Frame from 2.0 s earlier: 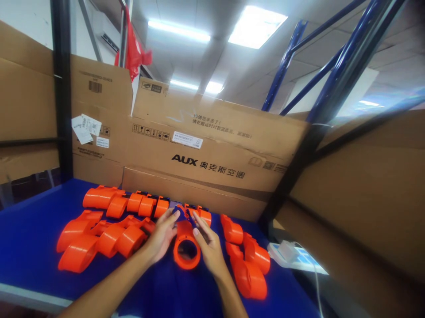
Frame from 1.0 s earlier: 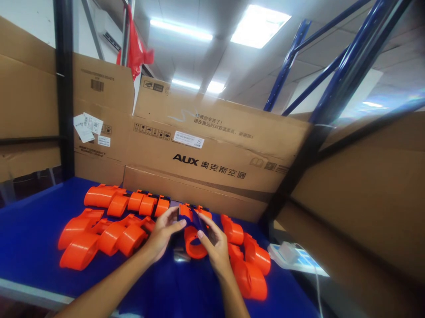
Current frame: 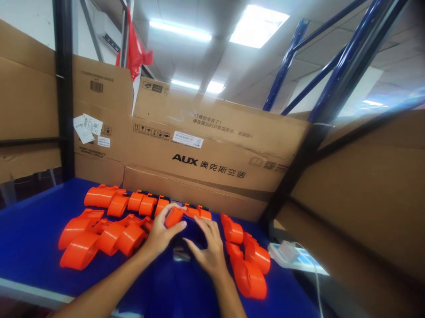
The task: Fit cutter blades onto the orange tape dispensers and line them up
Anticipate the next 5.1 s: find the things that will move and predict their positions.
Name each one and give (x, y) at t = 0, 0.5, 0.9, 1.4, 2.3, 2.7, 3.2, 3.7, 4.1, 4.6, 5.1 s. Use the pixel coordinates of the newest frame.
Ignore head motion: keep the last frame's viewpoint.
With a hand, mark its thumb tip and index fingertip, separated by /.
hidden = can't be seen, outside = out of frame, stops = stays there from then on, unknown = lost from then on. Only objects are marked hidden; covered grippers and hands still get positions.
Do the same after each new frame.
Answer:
orange tape dispenser: (176, 218) (175, 218) (174, 219) (193, 240) (193, 221) (230, 213) (223, 222) (218, 221) stops
orange tape dispenser: (232, 230) (232, 230) (232, 230) (232, 230) (232, 230) (232, 230) (232, 230) (232, 230) (233, 230) (241, 206) (189, 216)
left hand: (185, 222)/(181, 208) (184, 222)/(179, 208) (185, 222)/(179, 208) (184, 226)/(184, 207) (167, 204)/(173, 207) (172, 208)/(177, 206) (173, 210)/(178, 209) (174, 211)/(178, 209) (177, 213)/(180, 212) (179, 215)/(182, 214) (176, 211)/(184, 210)
right hand: (189, 238)/(196, 216) (189, 238)/(196, 216) (188, 238)/(196, 215) (202, 230)/(199, 216) (199, 232)/(205, 217) (220, 217)/(223, 218) (219, 220)/(224, 221) (232, 220)/(238, 211) (230, 224)/(235, 223) (235, 203)/(242, 199) (183, 228)/(188, 210)

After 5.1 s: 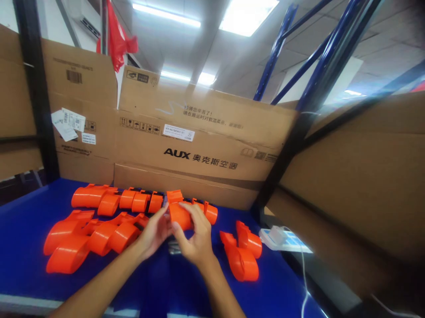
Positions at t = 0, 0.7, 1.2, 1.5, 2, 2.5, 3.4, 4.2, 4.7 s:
orange tape dispenser: (179, 210) (164, 220) (161, 229) (165, 235) (169, 241) (171, 244) (172, 242) (152, 220) (159, 229)
silver cutter blade: hidden hidden hidden (190, 210) (193, 207) (193, 209) (186, 202) (157, 187) hidden
left hand: (169, 206)/(177, 204) (161, 200)/(171, 206) (168, 205)/(173, 209) (167, 204)/(178, 219) (174, 207)/(179, 212) (176, 211)/(180, 207) (176, 210)/(176, 201) (151, 193)/(155, 205) unknown
right hand: (176, 222)/(181, 204) (179, 235)/(176, 234) (187, 229)/(187, 230) (196, 212)/(194, 206) (199, 211)/(197, 204) (198, 213)/(195, 207) (196, 214)/(193, 207) (175, 238)/(165, 227) (186, 219)/(186, 213)

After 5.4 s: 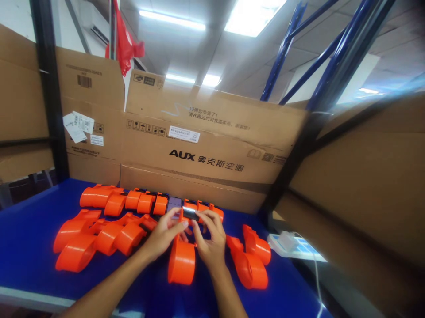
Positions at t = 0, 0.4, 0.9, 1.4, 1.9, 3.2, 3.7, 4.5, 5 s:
orange tape dispenser: (183, 253) (177, 247) (174, 247) (175, 251) (176, 253) (176, 252) (176, 271) (169, 249) (166, 251)
black blade cover: (190, 213) (183, 209) (181, 209) (182, 212) (184, 213) (181, 211) hidden hidden hidden
left hand: (187, 222)/(187, 212) (183, 217)/(183, 212) (182, 216)/(181, 212) (185, 217)/(184, 212) (186, 220)/(184, 212) (184, 216)/(182, 209) (193, 237)/(197, 217) (174, 208)/(185, 209) (167, 203)/(181, 207)
right hand: (196, 222)/(196, 211) (205, 218)/(201, 211) (200, 239)/(203, 241) (201, 219)/(206, 218) (195, 225)/(196, 223) (195, 228)/(192, 219) (205, 223)/(199, 213) (194, 230)/(197, 236) (194, 255)/(192, 252)

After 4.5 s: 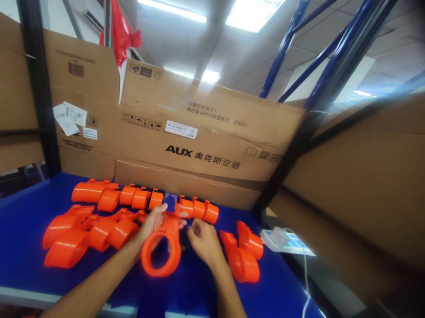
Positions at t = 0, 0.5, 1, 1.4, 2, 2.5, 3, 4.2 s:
orange tape dispenser: (163, 245) (161, 246) (168, 251) (175, 255) (177, 243) (193, 233) (187, 223) (174, 216)
left hand: (169, 204)/(181, 205) (162, 198)/(177, 203) unknown
right hand: (190, 226)/(192, 232) (189, 250)/(187, 247) (195, 233)/(195, 230) (206, 216)/(211, 219) (194, 218)/(187, 209) (203, 220)/(202, 206) (195, 224)/(195, 210) (184, 232)/(192, 209)

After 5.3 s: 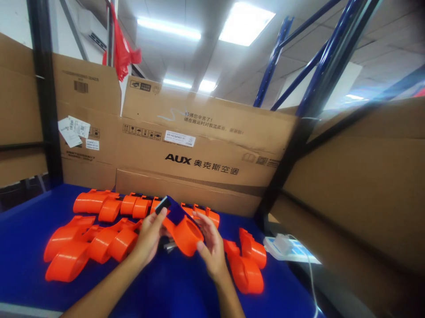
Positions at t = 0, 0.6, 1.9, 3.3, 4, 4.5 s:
orange tape dispenser: (182, 230) (185, 225) (229, 227) stops
orange tape dispenser: (246, 272) (246, 272) (246, 272) (156, 226) (162, 232) (165, 236)
left hand: (168, 210)/(169, 219) (163, 206)/(171, 213) (171, 216)/(177, 216) (154, 204)/(159, 211) (161, 208)/(165, 218) (166, 209)/(164, 216)
right hand: (197, 239)/(196, 215) (188, 242)/(195, 223) (233, 231)/(240, 231) (177, 249)/(172, 240) (184, 249)/(179, 246) (194, 248)/(190, 250)

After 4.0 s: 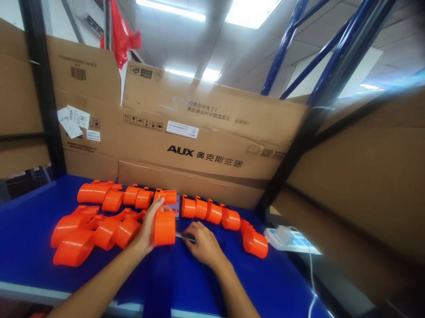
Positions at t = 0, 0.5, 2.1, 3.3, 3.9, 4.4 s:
orange tape dispenser: (165, 222) (168, 225) (168, 237) (175, 248) (174, 249) (175, 252)
silver cutter blade: (181, 236) (185, 236) (192, 216) (204, 212) stops
left hand: (164, 198)/(168, 209) (169, 199)/(166, 207) (174, 205)/(175, 212) (182, 212)/(183, 214) (182, 214)/(183, 215) (183, 216)/(183, 219)
right hand: (186, 238)/(182, 235) (196, 237)/(192, 239) (198, 218)/(195, 215) (205, 214)/(205, 215) stops

